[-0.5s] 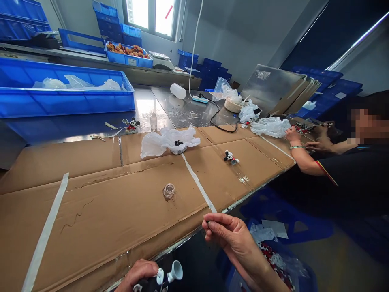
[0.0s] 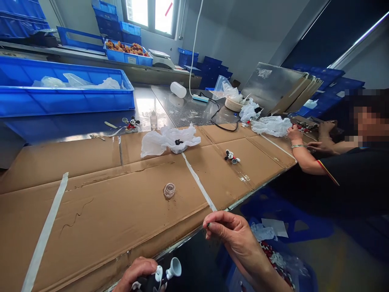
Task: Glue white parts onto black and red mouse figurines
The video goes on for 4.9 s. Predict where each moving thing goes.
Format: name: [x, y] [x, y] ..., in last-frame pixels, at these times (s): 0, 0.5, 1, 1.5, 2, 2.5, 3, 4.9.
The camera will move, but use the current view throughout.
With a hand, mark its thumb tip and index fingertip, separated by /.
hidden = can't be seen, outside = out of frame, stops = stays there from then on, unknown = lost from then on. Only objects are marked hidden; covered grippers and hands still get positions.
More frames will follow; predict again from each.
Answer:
black, red and white mouse figurine: hidden outside outside outside outside outside [164, 290] hidden
tiny dark plastic part: [208, 226] [198, 254] [196, 266] [193, 278] [190, 279] [191, 266] [192, 254] [189, 193]
right hand: [207, 223]/[206, 223] [197, 250]/[197, 254] [195, 262]/[197, 268] [192, 275]/[194, 285] [189, 275]/[188, 285] [187, 271]/[189, 282] [192, 250]/[185, 254] [192, 192]/[190, 196]

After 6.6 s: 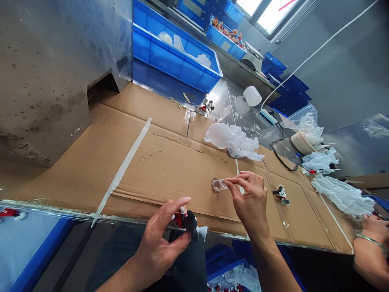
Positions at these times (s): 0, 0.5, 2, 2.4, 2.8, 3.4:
black, red and white mouse figurine: [186, 221] [179, 220] [204, 269] [209, 268] [208, 268] [205, 274]
tiny dark plastic part: [223, 182] [233, 190] [223, 261] [220, 257] [218, 257] [216, 264]
left hand: [187, 227]/[190, 199] [188, 223]/[179, 189] [213, 270]/[198, 257] [216, 270]/[206, 259] [215, 270]/[205, 260] [219, 277]/[196, 271]
right hand: [229, 176]/[224, 183] [236, 185]/[234, 191] [226, 253]/[224, 277] [224, 255]/[223, 275] [221, 252]/[220, 270] [221, 255]/[220, 279]

